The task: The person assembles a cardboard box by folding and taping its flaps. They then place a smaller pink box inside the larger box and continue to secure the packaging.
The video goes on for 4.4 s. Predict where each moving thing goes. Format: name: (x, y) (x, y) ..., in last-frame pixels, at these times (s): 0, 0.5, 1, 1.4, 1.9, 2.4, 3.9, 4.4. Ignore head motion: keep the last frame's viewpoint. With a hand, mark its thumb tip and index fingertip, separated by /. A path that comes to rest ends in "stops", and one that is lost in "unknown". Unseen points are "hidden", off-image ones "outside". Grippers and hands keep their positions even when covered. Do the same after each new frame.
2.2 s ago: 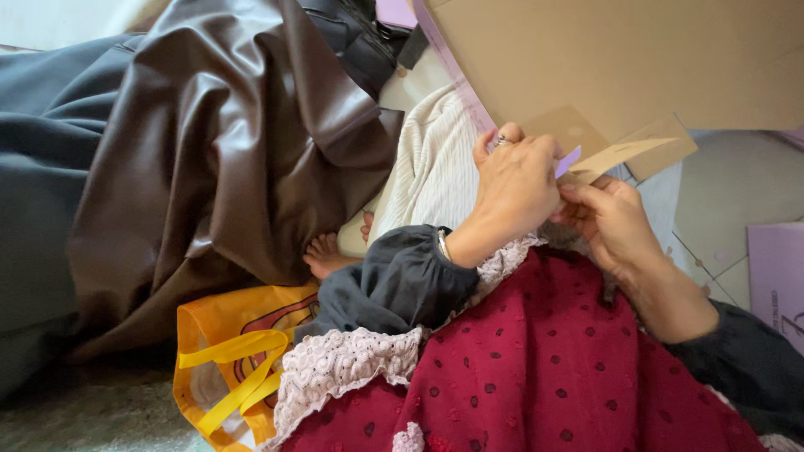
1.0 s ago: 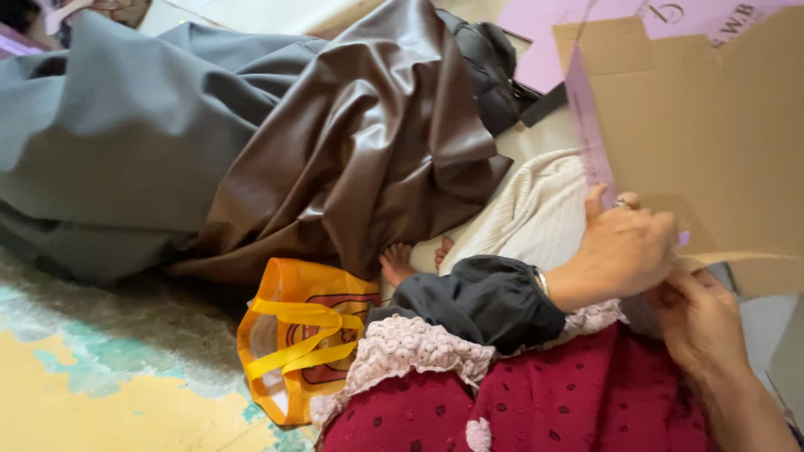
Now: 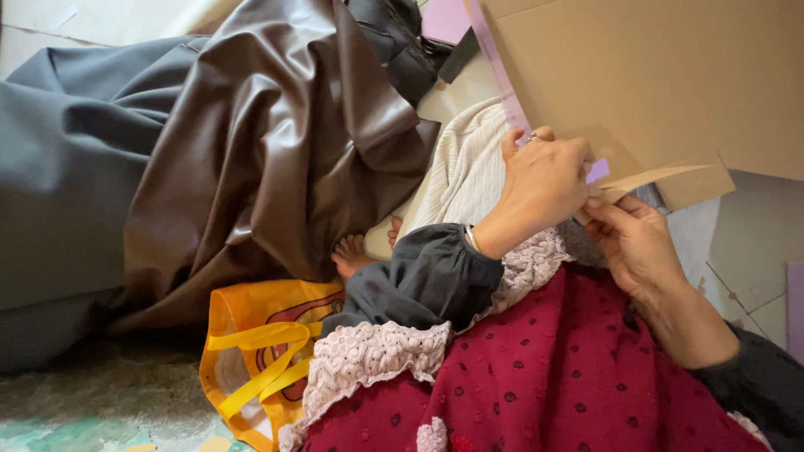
lilac and brown cardboard shoe box: (647, 85) (656, 89) (663, 94) (674, 98) (676, 98) (680, 96) (708, 100) (714, 95)
left hand: (581, 170)/(588, 166) (583, 165)/(585, 166) (590, 168)/(597, 168) (601, 175)/(615, 169) (576, 182)/(617, 162) (584, 187)/(614, 172) (608, 233)/(617, 216) (605, 219)/(614, 210)
right hand: (595, 204)/(593, 197) (600, 197)/(593, 189) (597, 196)/(593, 192) (602, 198)/(600, 194) (600, 187)/(602, 184) (603, 197)/(601, 195) (612, 221)/(612, 211) (604, 221)/(613, 220)

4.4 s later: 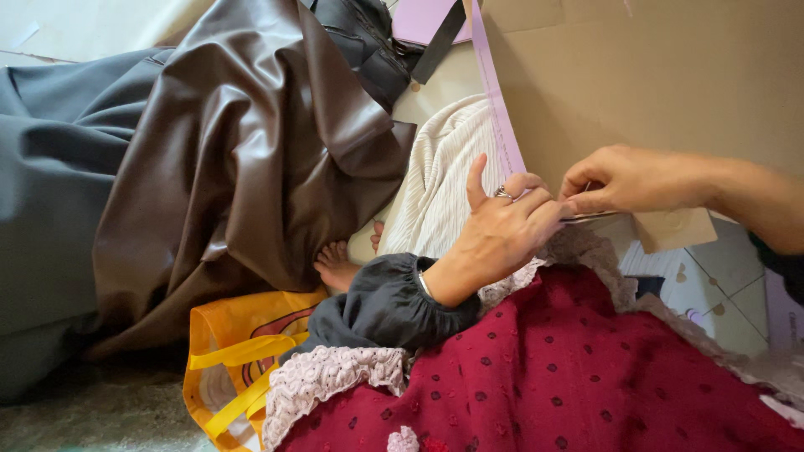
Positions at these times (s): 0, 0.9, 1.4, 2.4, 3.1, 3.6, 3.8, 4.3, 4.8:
lilac and brown cardboard shoe box: (647, 90) (663, 93) (629, 91) (607, 63) (583, 100) (577, 76) (573, 71) (603, 81) (602, 71)
left hand: (554, 218)/(563, 209) (539, 200)/(551, 182) (477, 167)/(471, 157) (511, 195)/(516, 192) (531, 217)/(539, 211) (544, 212)/(565, 196) (532, 204)/(551, 180) (537, 223)/(557, 205) (552, 219)/(577, 198)
right hand: (559, 219)/(568, 217) (568, 202)/(559, 171) (649, 243)/(664, 175) (614, 180)/(621, 168) (590, 174)/(611, 160) (567, 195)/(548, 169) (599, 190)/(596, 175) (732, 155)/(688, 134) (702, 142)/(671, 112)

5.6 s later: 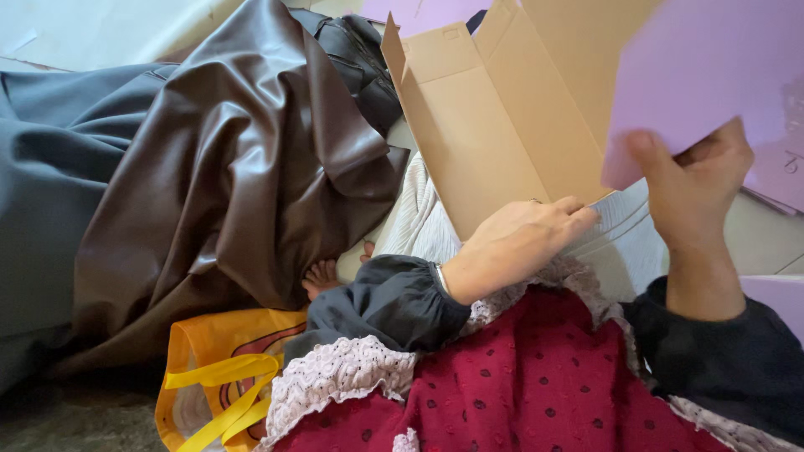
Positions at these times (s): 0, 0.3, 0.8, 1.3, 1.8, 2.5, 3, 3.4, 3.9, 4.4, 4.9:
lilac and brown cardboard shoe box: (578, 94) (570, 95) (526, 97) (514, 94) (497, 102) (496, 98) (507, 90) (510, 97) (499, 115) (501, 126) (500, 138)
left hand: (562, 235)/(582, 218) (570, 221)/(597, 195) (550, 166)/(564, 137) (555, 146)/(546, 154) (527, 136)/(520, 145) (531, 153)/(536, 152) (548, 156)/(553, 153) (553, 164)/(555, 166) (555, 172)/(558, 174) (571, 178)/(576, 174) (575, 185)/(575, 181)
right hand: (640, 139)/(671, 122) (636, 101)/(659, 87) (593, 144)/(613, 123) (545, 187)/(556, 186) (542, 182)/(554, 182) (551, 168)/(542, 186) (572, 187)/(568, 188) (575, 207)/(569, 198) (581, 217)/(580, 206) (583, 222)/(585, 215) (586, 225)/(593, 216)

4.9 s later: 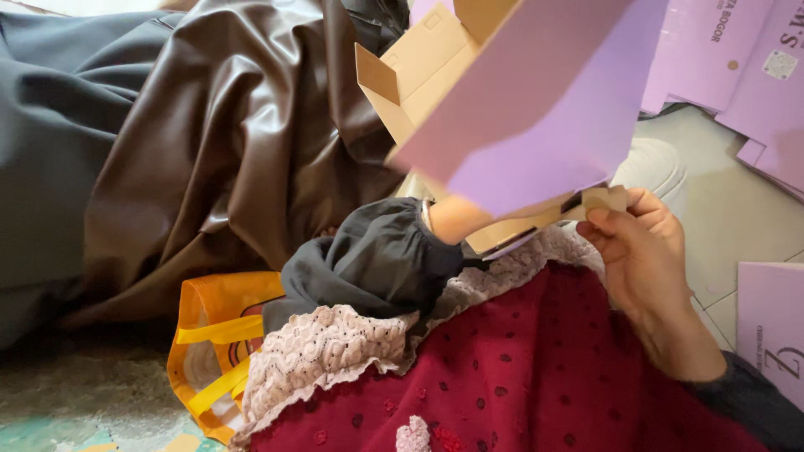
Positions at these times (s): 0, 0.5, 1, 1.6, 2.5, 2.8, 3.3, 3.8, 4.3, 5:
lilac and brown cardboard shoe box: (515, 113) (554, 74) (566, 94) (557, 102) (568, 110) (563, 100) (563, 106) (559, 99) (540, 94) (522, 101)
left hand: (592, 167)/(592, 162) (589, 166)/(572, 166) (578, 191)/(569, 191) (580, 203)/(566, 202) (579, 203)/(562, 199) (572, 201)/(566, 195) (570, 196)/(563, 199) (576, 199)/(576, 192) (574, 192)/(580, 183) (582, 201)/(577, 181)
right hand: (600, 209)/(609, 200) (576, 204)/(595, 189) (568, 228)/(568, 218) (578, 229)/(582, 224) (582, 220)/(587, 208) (581, 215)/(583, 209) (587, 210)/(591, 202) (585, 211)/(583, 203) (594, 212)/(604, 196) (615, 201)/(618, 169)

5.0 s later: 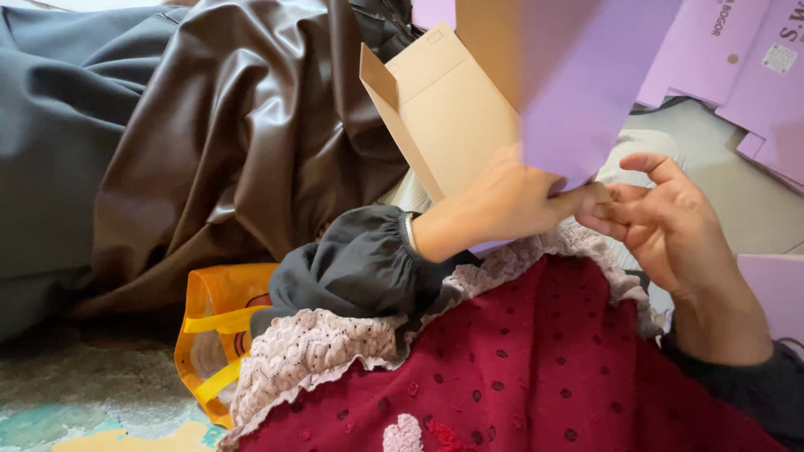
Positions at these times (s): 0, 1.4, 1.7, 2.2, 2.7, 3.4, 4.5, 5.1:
lilac and brown cardboard shoe box: (521, 98) (619, 87) (642, 94) (677, 142) (699, 157) (693, 167) (703, 170) (679, 158)
left hand: (582, 198)/(577, 177) (600, 200)/(590, 203) (600, 220)/(592, 222) (620, 265)/(601, 267) (614, 286)/(595, 280) (613, 287)/(594, 275) (593, 298)/(566, 281) (605, 241)/(585, 240)
right hand: (615, 198)/(618, 165) (643, 219)/(644, 195) (613, 186)/(602, 176) (631, 244)/(623, 239) (616, 253)/(597, 250) (608, 267)/(591, 257) (587, 256)/(568, 237) (695, 202)/(688, 172)

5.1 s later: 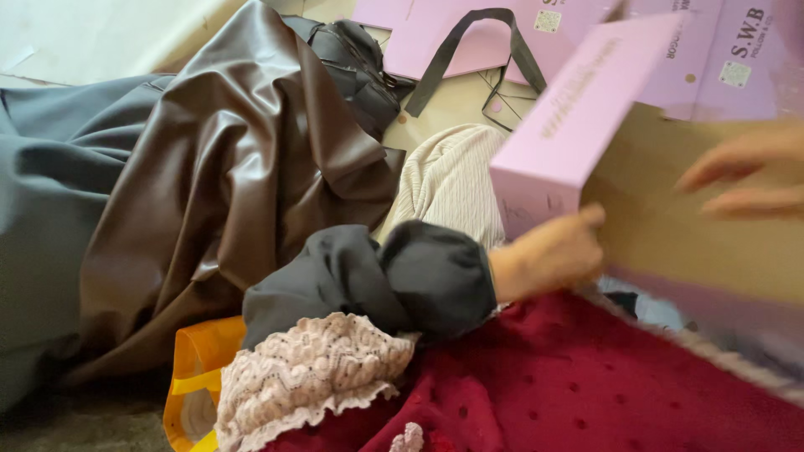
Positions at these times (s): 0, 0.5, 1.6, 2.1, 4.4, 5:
lilac and brown cardboard shoe box: (634, 176) (574, 100) (628, 105) (621, 121) (645, 211) (631, 197)
left hand: (577, 261)/(559, 262) (601, 149)/(619, 123) (524, 107)/(476, 75) (479, 121)/(450, 104) (572, 249)/(562, 204) (571, 239)/(560, 203)
right hand: (656, 217)/(646, 188) (737, 204)/(763, 147) (676, 168)/(684, 146) (739, 144)/(722, 136) unknown

